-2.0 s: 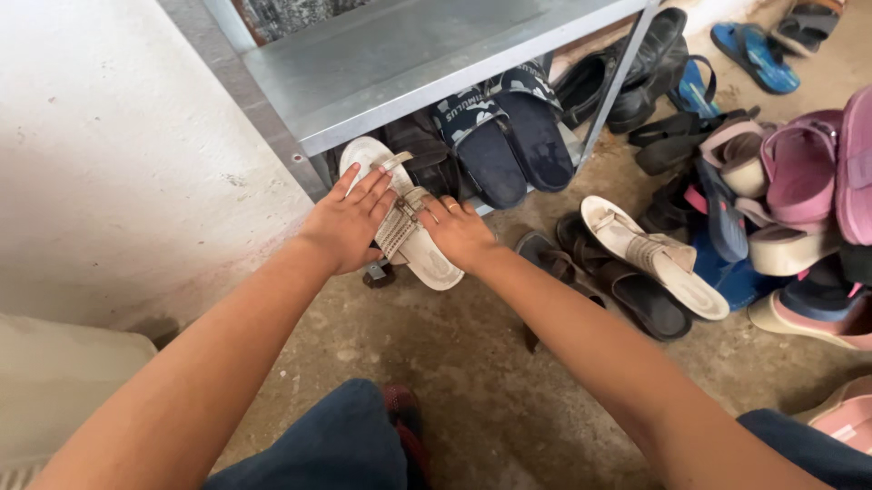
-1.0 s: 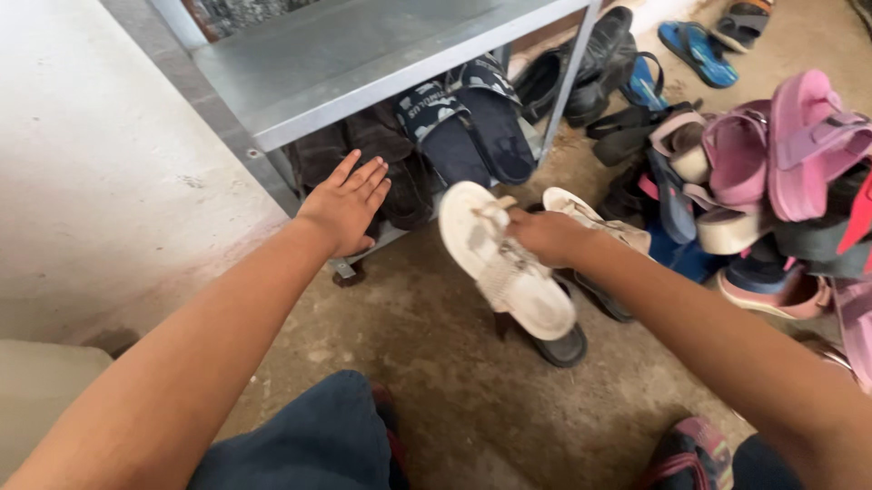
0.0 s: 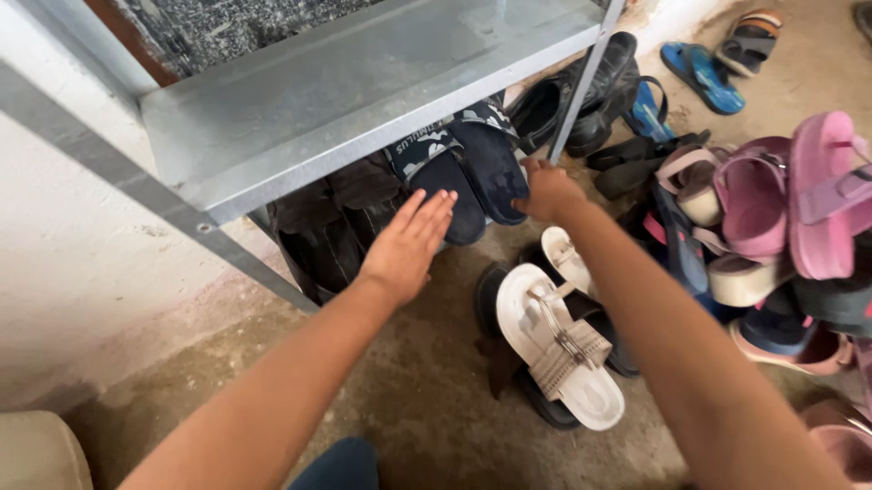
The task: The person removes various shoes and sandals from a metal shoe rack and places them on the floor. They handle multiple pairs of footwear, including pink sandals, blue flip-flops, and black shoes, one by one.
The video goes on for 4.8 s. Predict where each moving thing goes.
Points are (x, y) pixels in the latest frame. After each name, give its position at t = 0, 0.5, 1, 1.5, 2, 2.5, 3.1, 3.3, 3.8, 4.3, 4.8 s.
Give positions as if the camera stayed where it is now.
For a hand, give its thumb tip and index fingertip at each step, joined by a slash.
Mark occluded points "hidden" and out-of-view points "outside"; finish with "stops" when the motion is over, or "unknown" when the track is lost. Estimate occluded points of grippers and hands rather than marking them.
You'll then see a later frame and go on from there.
navy printed slide sandal: (492, 161) (493, 160) (525, 144) (615, 205) (598, 296) (630, 275) (599, 279) stops
navy printed slide sandal: (441, 180) (441, 180) (441, 180) (441, 180) (441, 180) (441, 180) (441, 180) (441, 180) (432, 173) (445, 177) (566, 250)
right hand: (514, 210)/(523, 164) (493, 224)/(540, 180) (540, 183)/(578, 169) (674, 226)/(683, 218) (655, 367)/(672, 313) (678, 341)/(703, 316) (553, 268)/(575, 202) (485, 244)/(508, 185) (427, 241)/(461, 181) (469, 238)/(481, 174) (585, 339)/(603, 264)

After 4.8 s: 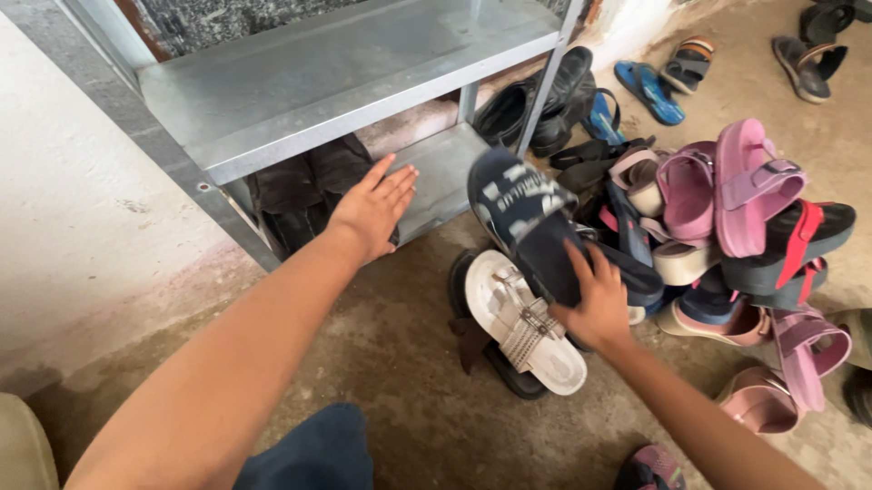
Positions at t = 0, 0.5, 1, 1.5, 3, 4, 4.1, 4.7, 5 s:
navy printed slide sandal: (534, 229) (524, 262) (489, 259) stops
dark leather shoe: (346, 170) (346, 170) (346, 170) (383, 197) (671, 376) stops
dark leather shoe: (290, 201) (290, 201) (290, 201) (290, 201) (290, 201) (290, 201) (290, 201) (429, 237) (616, 287)
left hand: (393, 249)/(413, 187) (381, 259)/(401, 198) (328, 263)/(332, 194) (385, 240)/(381, 165) (359, 266)/(360, 208) (303, 244)/(311, 196) (303, 249)/(313, 195) (410, 229)/(400, 157) (442, 244)/(446, 165)
right hand: (551, 312)/(566, 243) (515, 299)/(546, 251) (385, 274)/(378, 217) (402, 254)/(396, 232) (616, 403)/(647, 394) (329, 294)/(315, 247) (334, 293)/(319, 257) (474, 300)/(471, 275) (675, 322)/(654, 284)

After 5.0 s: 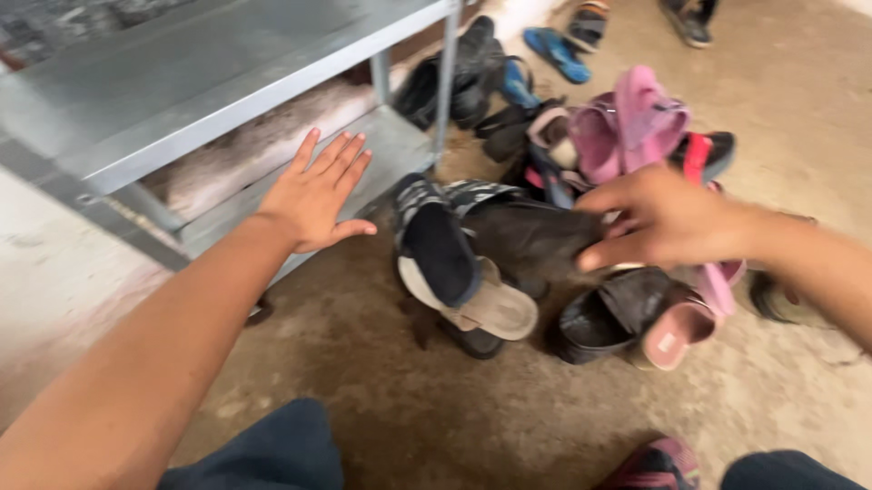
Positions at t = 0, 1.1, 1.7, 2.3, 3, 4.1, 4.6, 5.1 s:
dark leather shoe: (534, 240) (661, 343) (661, 343) (661, 343) (661, 343) hidden hidden hidden
left hand: (376, 230)/(367, 151) (456, 265)/(457, 171) (396, 195)/(311, 70) (336, 116)/(237, 21) unknown
right hand: (597, 265)/(577, 234) (663, 275)/(668, 216) (502, 122)/(499, 47) (314, 83)/(303, 30) outside unknown

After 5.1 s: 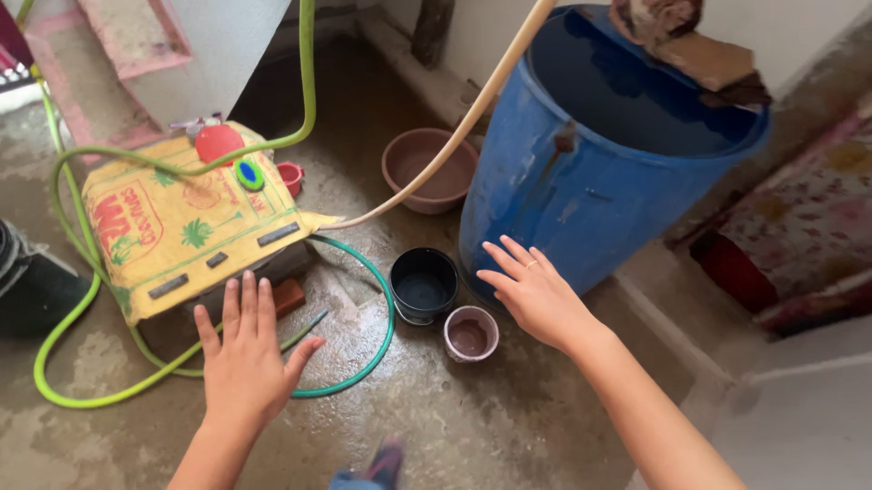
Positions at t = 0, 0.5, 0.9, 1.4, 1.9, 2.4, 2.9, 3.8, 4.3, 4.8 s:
small pink bucket: (470, 335) (470, 335) (470, 335) (414, 304) (410, 307) (466, 340) (427, 308) (411, 302) (394, 277) (368, 307)
left hand: (320, 338)/(260, 280) (387, 324)/(340, 290) (433, 314)/(395, 301) (389, 323)/(378, 323) (380, 327)/(379, 326) (427, 342)/(419, 348) (379, 302)/(377, 306) (370, 306)/(367, 308) (353, 272)/(349, 271) (382, 344)/(373, 335)
right hand: (502, 297)/(485, 275) (516, 314)/(499, 299) (488, 299)/(472, 296) (442, 301)/(431, 300) (437, 304)/(430, 300) (484, 326)/(478, 328) (452, 295)/(440, 302) (429, 285)/(418, 292) (409, 276)/(399, 277) (397, 307)/(382, 314)

